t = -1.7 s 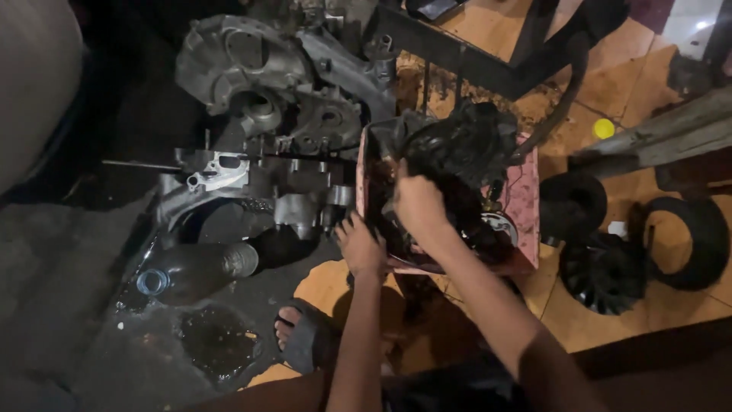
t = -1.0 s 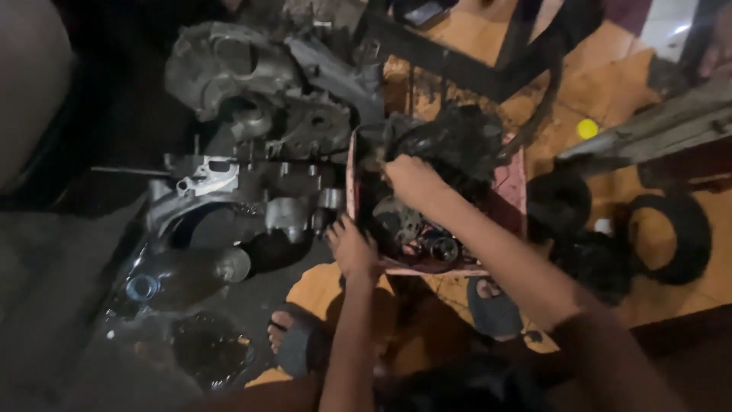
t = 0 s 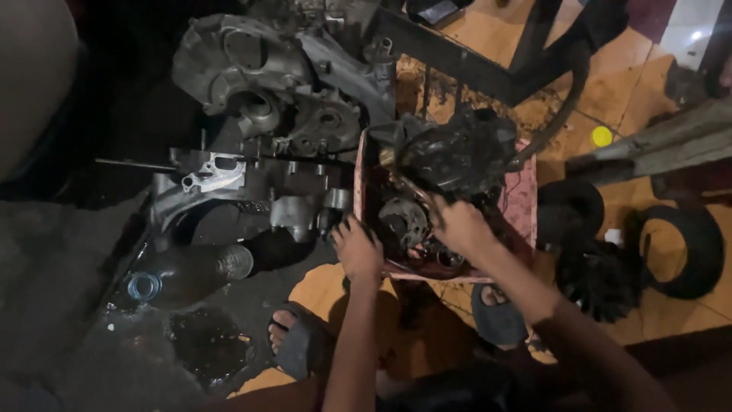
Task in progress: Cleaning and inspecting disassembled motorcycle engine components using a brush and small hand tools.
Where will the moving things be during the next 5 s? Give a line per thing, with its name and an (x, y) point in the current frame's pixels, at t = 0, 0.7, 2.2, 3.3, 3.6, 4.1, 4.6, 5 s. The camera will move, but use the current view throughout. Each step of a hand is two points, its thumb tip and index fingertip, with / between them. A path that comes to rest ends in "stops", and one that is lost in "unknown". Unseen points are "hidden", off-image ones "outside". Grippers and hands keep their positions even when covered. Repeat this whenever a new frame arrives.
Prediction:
wooden paintbrush with red-tipped handle: (414, 189) (406, 188) (388, 176) (392, 196) (402, 200) (415, 203) (394, 202) (389, 193)
right hand: (437, 222)/(441, 211) (417, 227)/(420, 200) (392, 174)/(393, 175) (395, 204)/(394, 215) (405, 209)/(406, 218) (420, 226)/(422, 224) (421, 228)/(422, 227) (410, 218)/(413, 215)

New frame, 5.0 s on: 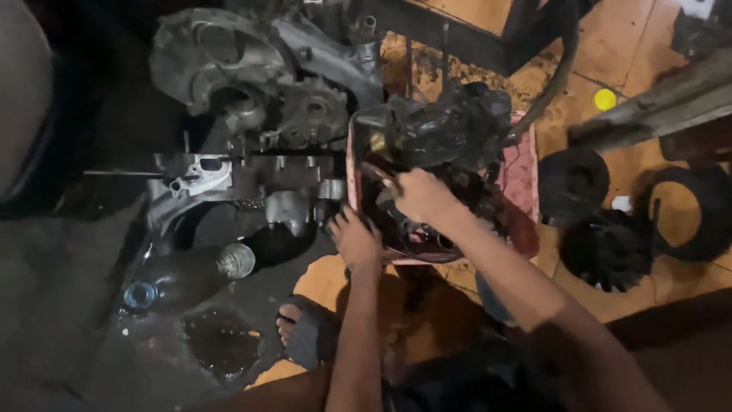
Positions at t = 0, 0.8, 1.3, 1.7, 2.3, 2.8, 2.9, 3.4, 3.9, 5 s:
wooden paintbrush with red-tipped handle: (383, 177) (386, 175) (418, 182) (455, 194) (444, 213) (451, 171) (448, 174) (459, 178) (467, 175) (444, 180)
right hand: (406, 202)/(410, 198) (392, 176)/(393, 180) (437, 210)/(446, 210) (457, 209)/(465, 208) (450, 212)/(457, 209) (446, 186)/(448, 191) (442, 183)/(444, 189) (448, 190)/(447, 194) (461, 183)/(460, 181) (452, 185)/(455, 188)

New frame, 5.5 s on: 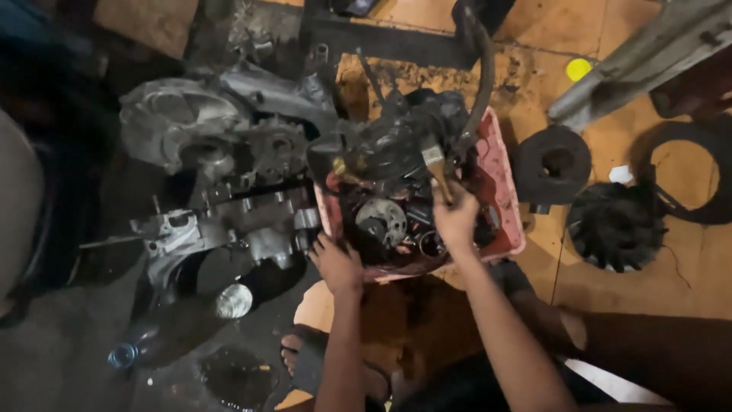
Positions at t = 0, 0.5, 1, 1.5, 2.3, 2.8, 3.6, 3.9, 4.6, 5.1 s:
wooden paintbrush with red-tipped handle: (439, 172) (405, 200) (414, 198) (430, 190) (472, 183) (485, 177) (477, 163) (483, 150) (517, 91) (392, 99)
right hand: (433, 182)/(433, 186) (417, 199)/(418, 202) (420, 198)/(425, 194) (430, 196)/(434, 197) (458, 205)/(462, 203) (485, 188)/(491, 183) (503, 172)/(507, 172) (473, 173)/(481, 173) (512, 107)/(519, 95) (398, 114)/(398, 108)

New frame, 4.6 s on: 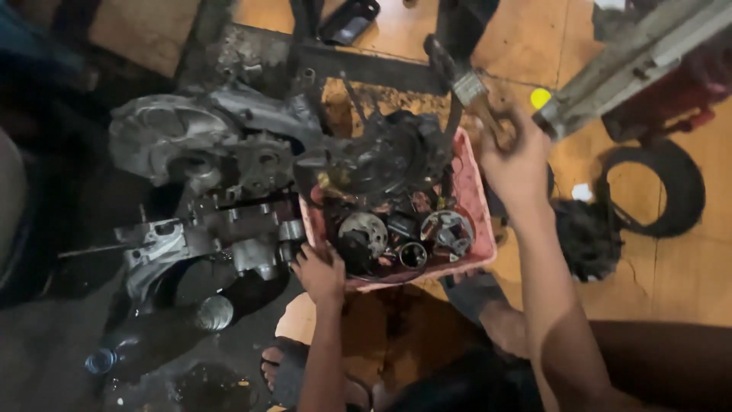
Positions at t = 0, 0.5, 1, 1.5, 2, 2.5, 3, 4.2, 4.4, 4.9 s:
wooden paintbrush with red-tipped handle: (483, 108) (373, 114) (375, 136) (397, 135) (388, 107) (391, 114) (378, 100) (372, 131) (361, 142) (357, 145)
right hand: (479, 122)/(485, 111) (378, 127)/(379, 122) (367, 131)/(371, 131) (391, 132)/(397, 127) (391, 126)/(397, 114) (388, 131)/(392, 118) (386, 127)/(385, 123) (387, 156)/(379, 137) (390, 150)/(381, 143) (389, 152)/(383, 150)

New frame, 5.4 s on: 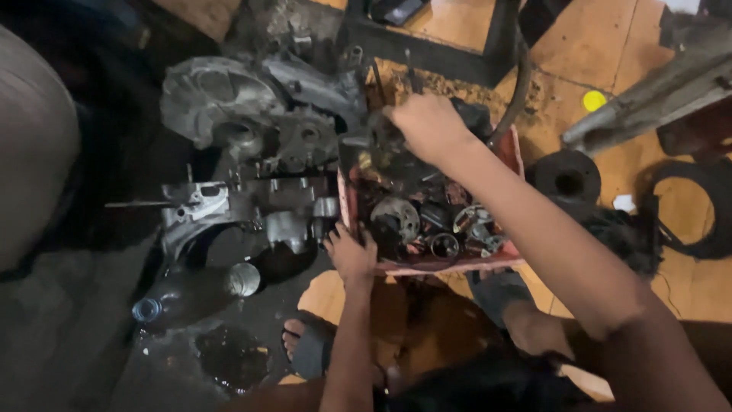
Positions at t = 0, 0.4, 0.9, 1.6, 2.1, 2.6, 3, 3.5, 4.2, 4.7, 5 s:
wooden paintbrush with red-tipped handle: (388, 116) (379, 133) (388, 132) (394, 138) (482, 139) (514, 206) (534, 200) (487, 154) (495, 159) (484, 182) (467, 192)
right hand: (408, 144)/(403, 137) (405, 147)/(402, 142) (399, 157)/(404, 146) (402, 172)/(407, 157) (506, 168)/(505, 161) (557, 221)/(546, 220) (532, 214)/(540, 210) (482, 158)/(490, 148) (492, 161)/(496, 160) (474, 175)/(482, 171) (466, 201)/(466, 180)

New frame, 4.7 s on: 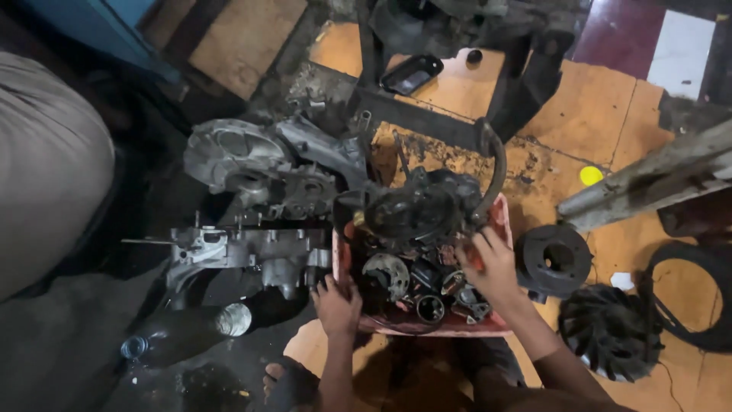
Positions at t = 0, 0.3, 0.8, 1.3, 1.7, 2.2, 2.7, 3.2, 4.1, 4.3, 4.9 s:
wooden paintbrush with red-tipped handle: (468, 248) (454, 254) (459, 243) (463, 245) (457, 251) (455, 236) (456, 230) (476, 257) (465, 243) (469, 242) (476, 241)
right hand: (459, 240)/(466, 237) (454, 263)/(453, 243) (455, 245)/(459, 241) (459, 248)/(458, 236) (455, 256)/(454, 242) (454, 259)/(461, 240) (453, 259)/(459, 235) (469, 265)/(468, 242) (457, 251)/(465, 244) (458, 250)/(469, 247) (469, 254)/(474, 255)

